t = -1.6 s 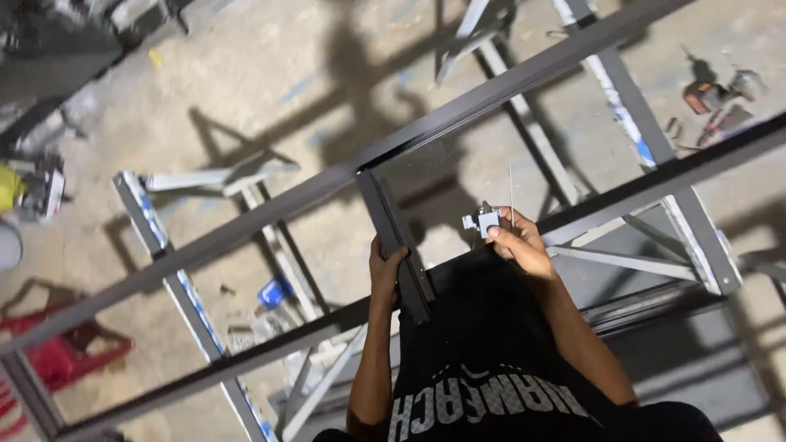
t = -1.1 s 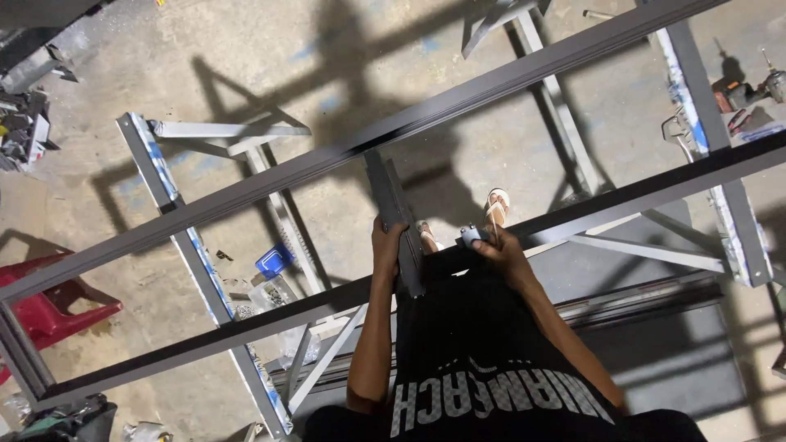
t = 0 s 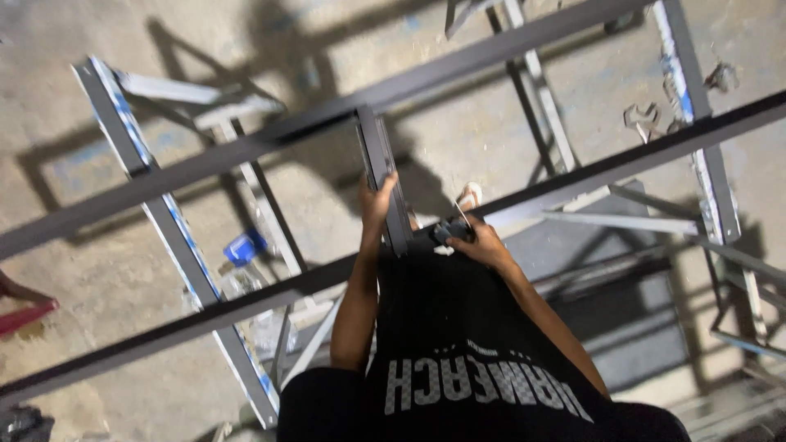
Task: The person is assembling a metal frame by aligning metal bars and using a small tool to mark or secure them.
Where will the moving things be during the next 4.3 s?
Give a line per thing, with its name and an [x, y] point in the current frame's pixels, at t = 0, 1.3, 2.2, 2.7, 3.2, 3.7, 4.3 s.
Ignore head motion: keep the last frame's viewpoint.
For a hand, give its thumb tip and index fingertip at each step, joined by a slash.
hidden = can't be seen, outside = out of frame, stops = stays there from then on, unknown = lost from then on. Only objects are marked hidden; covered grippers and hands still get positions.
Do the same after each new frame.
left hand: [400, 171]/[378, 165] [406, 162]/[389, 161] [382, 179]/[364, 169] [387, 181]/[366, 170] [391, 179]/[368, 165] [405, 170]/[378, 162] [417, 182]/[384, 174]
right hand: [447, 240]/[456, 223] [450, 249]/[459, 234] [452, 246]/[456, 230] [452, 249]/[455, 230] [454, 251]/[457, 231] [456, 256]/[459, 229] [460, 252]/[467, 233]

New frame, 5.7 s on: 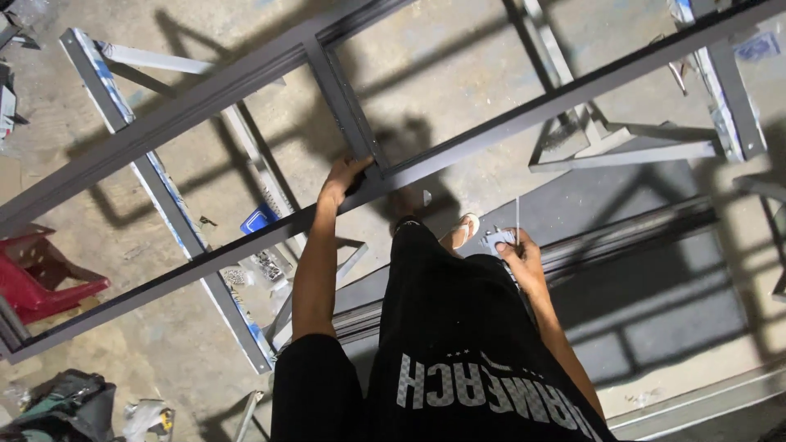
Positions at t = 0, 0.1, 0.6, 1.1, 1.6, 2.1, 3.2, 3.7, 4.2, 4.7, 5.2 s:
small gray marking jig: [500, 241] [493, 239] [402, 184] [408, 186] [400, 179] [465, 266] [720, 267] [767, 135] outside outside outside
thin metal scribing tool: [517, 221] [505, 225] [409, 164] [421, 164] [412, 158] [493, 260] [686, 368] [749, 325] outside outside [763, 205]
left hand: [380, 154]/[360, 153] [377, 148]/[347, 151] [373, 140]/[361, 143] [359, 131]/[342, 142] [364, 123]/[350, 126] [381, 198]/[387, 191] [708, 285]/[762, 259] [773, 129]/[760, 109] outside outside outside
right hand: [498, 243]/[500, 235] [482, 244]/[487, 230] [393, 191]/[406, 172] [407, 195]/[414, 180] [390, 190]/[395, 172] [460, 269]/[467, 262] [663, 357]/[661, 346] [728, 315]/[715, 307] outside [785, 253]/[773, 248] [744, 206]/[725, 209]

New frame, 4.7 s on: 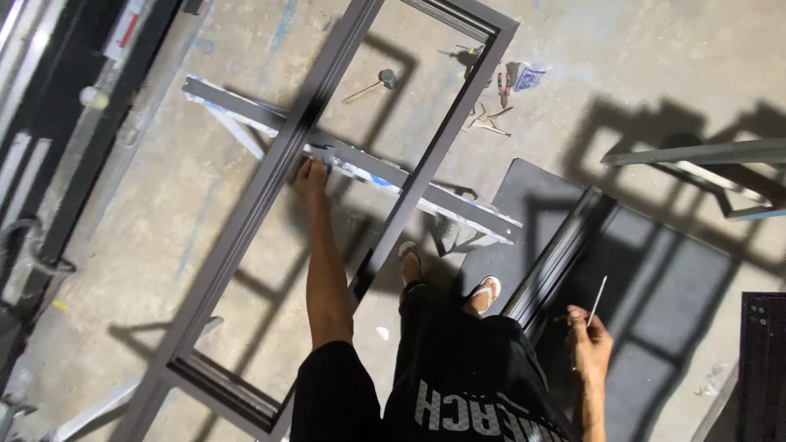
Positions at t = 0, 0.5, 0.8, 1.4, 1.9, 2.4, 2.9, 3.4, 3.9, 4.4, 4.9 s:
thin metal scribing tool: [596, 302] [532, 283] [532, 273] [604, 309] [650, 409] [737, 368] [385, 405] outside [219, 437] [228, 423] [237, 410]
small gray marking jig: hidden hidden hidden outside outside [750, 377] outside outside outside outside [224, 440]
left hand: [318, 159]/[313, 159] [316, 149]/[314, 146] [306, 147]/[307, 145] [520, 237]/[518, 228] outside [704, 365]/[729, 361] outside outside outside outside/[207, 437] [226, 435]/[222, 424]
right hand: [575, 311]/[570, 307] [517, 296]/[515, 296] [515, 287]/[513, 286] [592, 323]/[583, 326] [635, 409]/[625, 404] [708, 376]/[698, 355] [396, 435]/outside outside outside outside [231, 441]/[241, 411]

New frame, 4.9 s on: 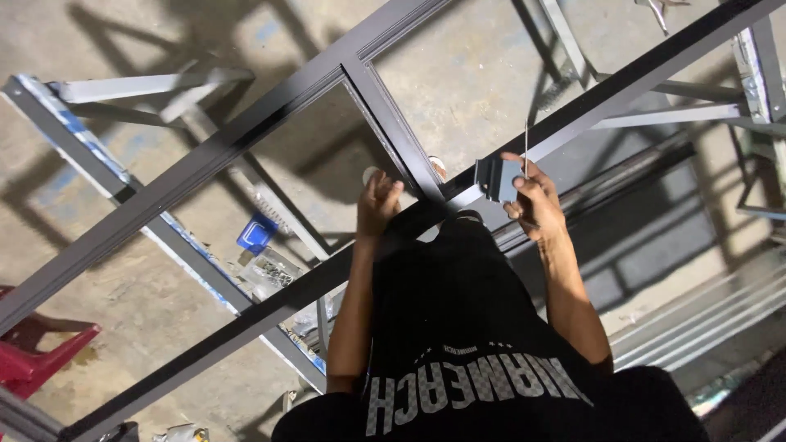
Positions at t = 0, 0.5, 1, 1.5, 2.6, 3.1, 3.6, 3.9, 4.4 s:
thin metal scribing tool: [526, 150] [535, 224] [696, 294] [725, 347] [618, 374] [600, 429] outside outside outside
small gray marking jig: [496, 178] [521, 237] [628, 236] outside outside hidden hidden hidden hidden
left hand: [403, 186]/[387, 174] [512, 265]/[521, 212] [593, 232]/[596, 205] outside outside outside/[601, 434] outside outside outside
right hand: [516, 183]/[504, 158] [512, 239]/[518, 208] [682, 312]/[674, 298] [718, 357]/[713, 345] [620, 368]/[616, 359] [596, 420]/[595, 405] outside/[530, 438] [480, 425]/[471, 411] [394, 409]/[390, 400]

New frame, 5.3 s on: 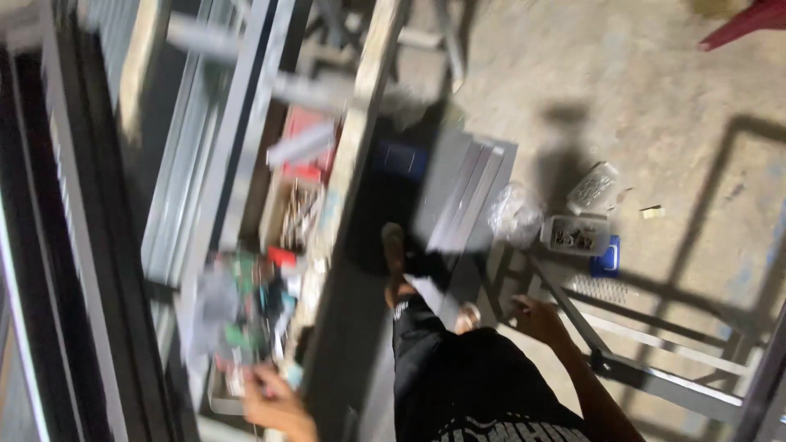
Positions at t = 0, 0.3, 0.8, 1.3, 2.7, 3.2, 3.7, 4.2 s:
left hand: [257, 369]/[255, 369] [394, 213]/[399, 210] [462, 19]/[465, 33] outside outside outside outside outside
right hand: [511, 313]/[510, 299] [499, 274]/[501, 264] [540, 230]/[542, 233] outside unknown

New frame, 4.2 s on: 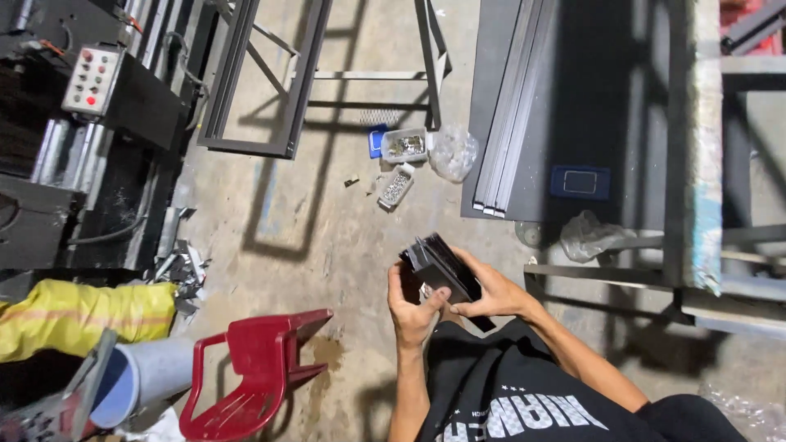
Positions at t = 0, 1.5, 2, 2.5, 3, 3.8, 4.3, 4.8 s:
short dark metal crossbar: [445, 277] [375, 27] outside outside outside outside outside outside
left hand: [448, 289]/[414, 259] [340, 8]/[345, 22] outside outside outside outside outside outside
right hand: [451, 312]/[439, 250] [439, 35]/[438, 35] outside outside outside outside outside outside

